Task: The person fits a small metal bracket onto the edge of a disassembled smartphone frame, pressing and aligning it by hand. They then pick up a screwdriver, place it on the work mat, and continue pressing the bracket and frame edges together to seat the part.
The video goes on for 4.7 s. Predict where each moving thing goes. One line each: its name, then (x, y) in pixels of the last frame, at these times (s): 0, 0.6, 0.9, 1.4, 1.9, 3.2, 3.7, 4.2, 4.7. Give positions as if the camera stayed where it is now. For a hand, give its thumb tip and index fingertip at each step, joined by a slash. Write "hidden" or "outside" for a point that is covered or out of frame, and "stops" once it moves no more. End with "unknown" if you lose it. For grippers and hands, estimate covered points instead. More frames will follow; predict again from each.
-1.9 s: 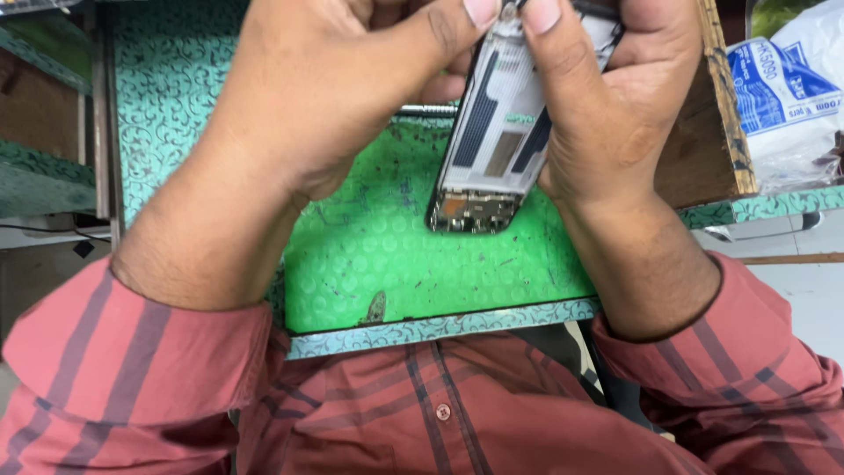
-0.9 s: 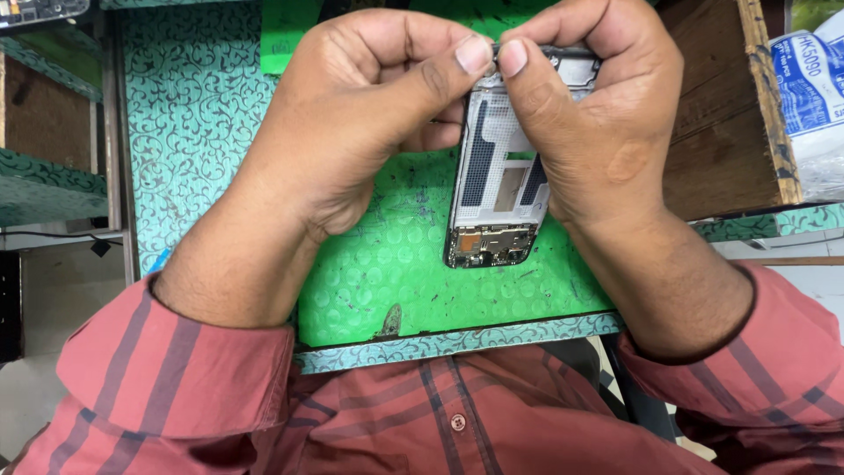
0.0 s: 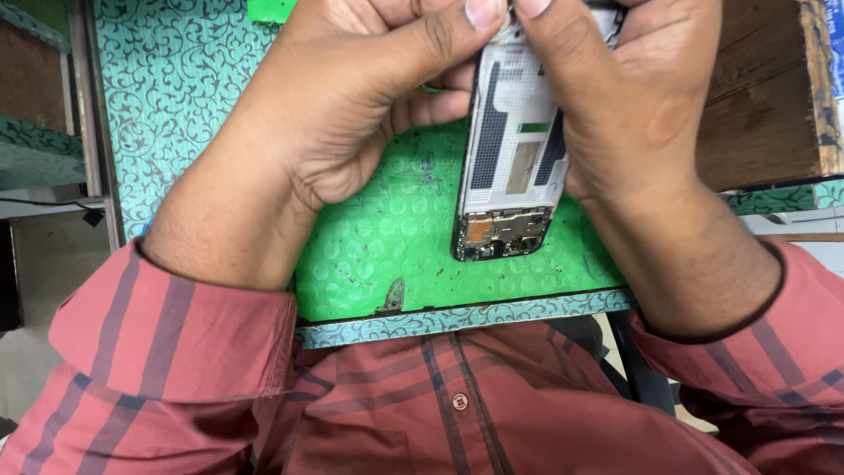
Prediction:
disassembled smartphone frame: (525, 129) (526, 118) (524, 113) (576, 74) (543, 380) (511, 278) (505, 236) (553, 286) (538, 289)
left hand: (477, 8)/(481, 25) outside/(481, 13) outside/(479, 38) (568, 72)/(550, 20) (566, 414)/(550, 399) (616, 398)/(597, 374) (631, 339)/(595, 318) (655, 367)/(676, 326) (659, 377)/(665, 362)
right hand: (529, 2)/(538, 5) (521, 2)/outside (515, 4)/(522, 20) (606, 51)/(629, 14) (610, 400)/(619, 323) (651, 398)/(644, 352) (660, 337)/(646, 324) (717, 335)/(700, 321) (714, 348)/(709, 328)

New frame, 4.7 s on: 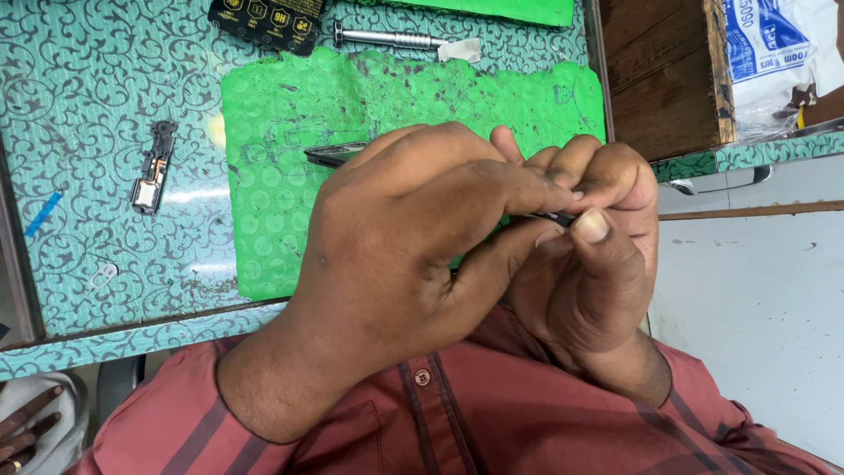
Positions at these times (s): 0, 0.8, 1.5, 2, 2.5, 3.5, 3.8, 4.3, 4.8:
disassembled smartphone frame: (468, 189) (424, 150) (413, 171) (446, 167) (438, 175) (432, 171) (426, 197) (424, 209) (408, 162)
left hand: (548, 235)/(545, 207) (454, 159)/(418, 145) (432, 191)/(409, 147) (470, 191)/(461, 141) (460, 207)/(445, 175) (474, 203)/(496, 155) (485, 227)/(489, 208) (481, 243)/(467, 221) (487, 213)/(476, 168)
right hand: (586, 220)/(587, 216) (480, 187)/(513, 138) (462, 183)/(473, 154) (506, 186)/(495, 168) (501, 195)/(490, 184) (550, 186)/(532, 183) (549, 212)/(534, 208) (521, 230)/(526, 205) (535, 186)/(546, 177)

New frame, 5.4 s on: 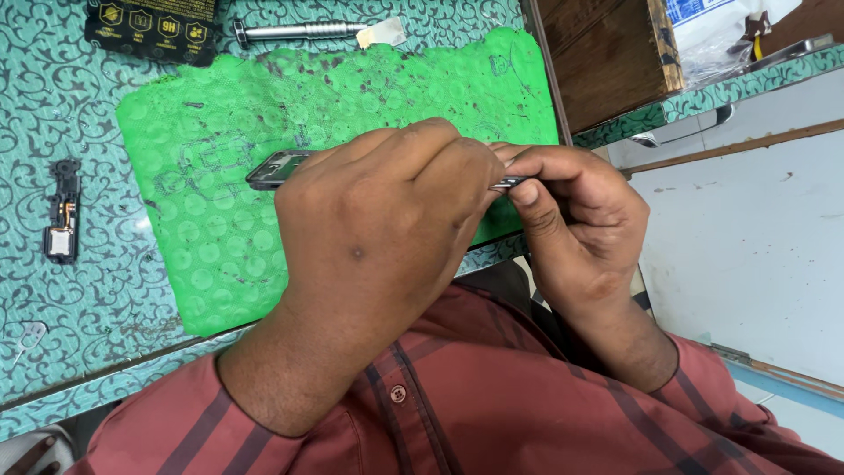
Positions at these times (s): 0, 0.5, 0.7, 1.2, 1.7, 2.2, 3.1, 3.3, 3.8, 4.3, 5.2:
disassembled smartphone frame: (402, 175) (412, 151) (411, 159) (408, 190) (422, 177) (426, 152) (440, 156) (441, 150) (475, 137) (318, 241) (267, 371)
left hand: (506, 171)/(467, 182) (519, 152)/(490, 145) (522, 166)/(504, 152) (510, 215)/(490, 198) (518, 199)/(492, 188) (521, 171)/(491, 157) (531, 176)/(517, 167) (532, 169)/(516, 159) (485, 146)/(457, 139) (325, 299)/(272, 254) outside
right hand: (520, 187)/(511, 179) (530, 164)/(527, 155) (530, 173)/(528, 162) (513, 193)/(524, 190) (506, 194)/(533, 182) (518, 177)/(533, 157) (521, 176)/(523, 162) (532, 174)/(532, 159) (555, 164)/(550, 125) (361, 264)/(384, 225) outside/(350, 443)

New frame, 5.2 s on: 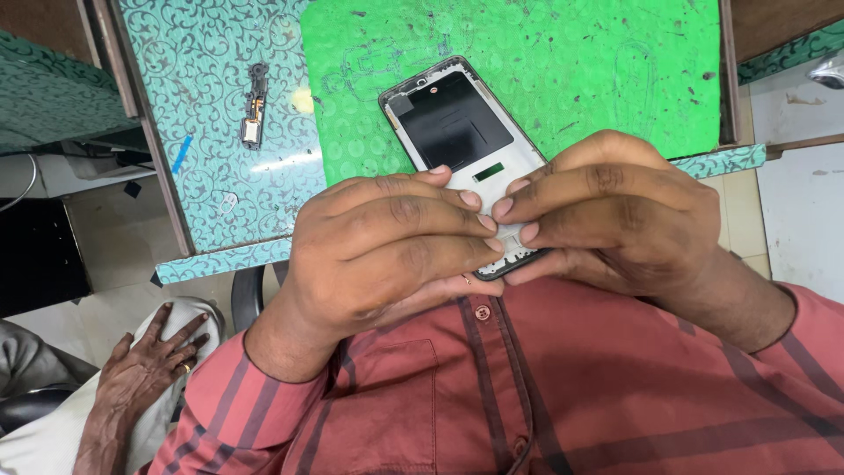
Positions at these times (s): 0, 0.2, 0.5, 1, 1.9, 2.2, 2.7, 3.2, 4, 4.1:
disassembled smartphone frame: (481, 165) (486, 158) (479, 142) (480, 133) (478, 16) outside outside outside outside outside
left hand: (502, 290)/(493, 247) (507, 278)/(496, 234) (494, 224)/(483, 198) (480, 197)/(460, 184) (453, 42)/(456, 11) (469, 2)/outside outside outside outside outside
right hand: (506, 274)/(528, 230) (504, 263)/(514, 213) (493, 215)/(520, 176) (481, 209)/(505, 159) (487, 39)/outside (496, 11)/outside outside outside outside outside

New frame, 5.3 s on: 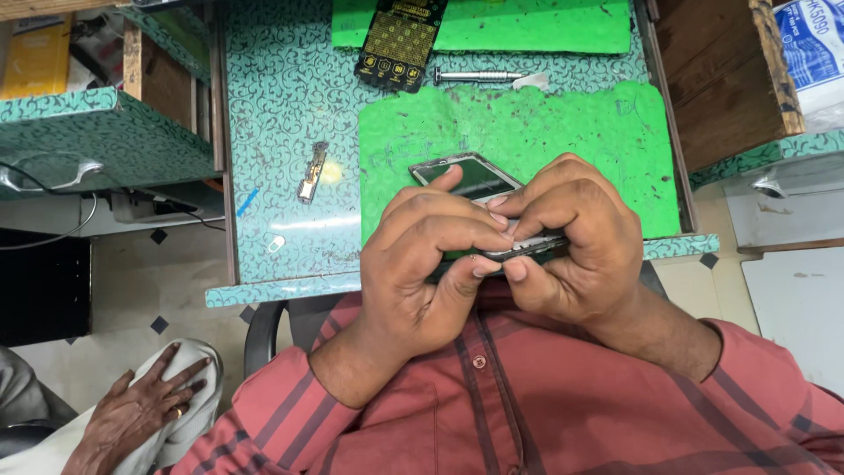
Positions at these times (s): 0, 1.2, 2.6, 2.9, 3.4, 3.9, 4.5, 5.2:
disassembled smartphone frame: (491, 208) (502, 222) (541, 101) (575, 120) (581, 134) (586, 148) (564, 150) (545, 113)
left hand: (500, 261)/(496, 243) (515, 265)/(505, 245) (529, 113)/(536, 103) (555, 140)/(560, 121) (574, 153)/(581, 136) (577, 161)/(578, 146) (552, 183)/(563, 153) (532, 126)/(539, 78)
right hand: (495, 254)/(522, 226) (513, 261)/(534, 229) (568, 108)/(565, 116) (586, 121)/(594, 119) (570, 158)/(584, 135) (572, 167)/(586, 145) (556, 173)/(576, 145) (557, 134)/(573, 119)

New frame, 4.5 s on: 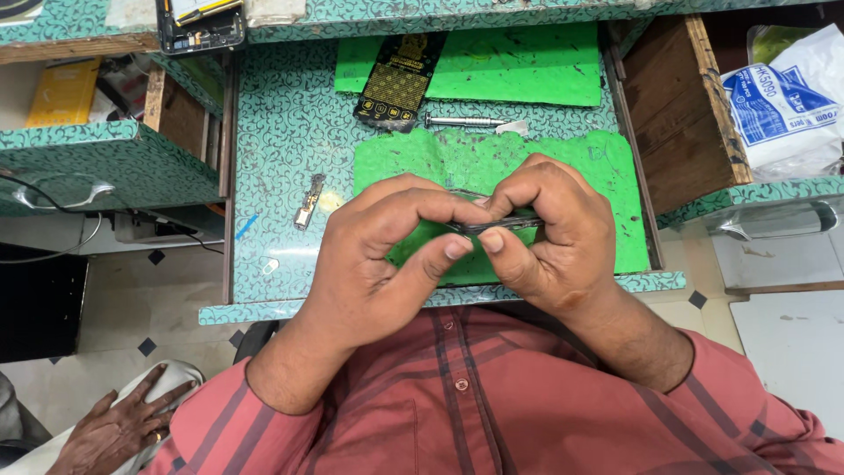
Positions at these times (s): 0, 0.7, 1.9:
disassembled smartphone frame: (481, 215) (467, 182) (451, 154)
left hand: (467, 244)/(475, 219) (450, 195)/(454, 156) (464, 170)/(450, 144)
right hand: (478, 234)/(498, 209) (478, 200)/(500, 185) (490, 175)/(510, 155)

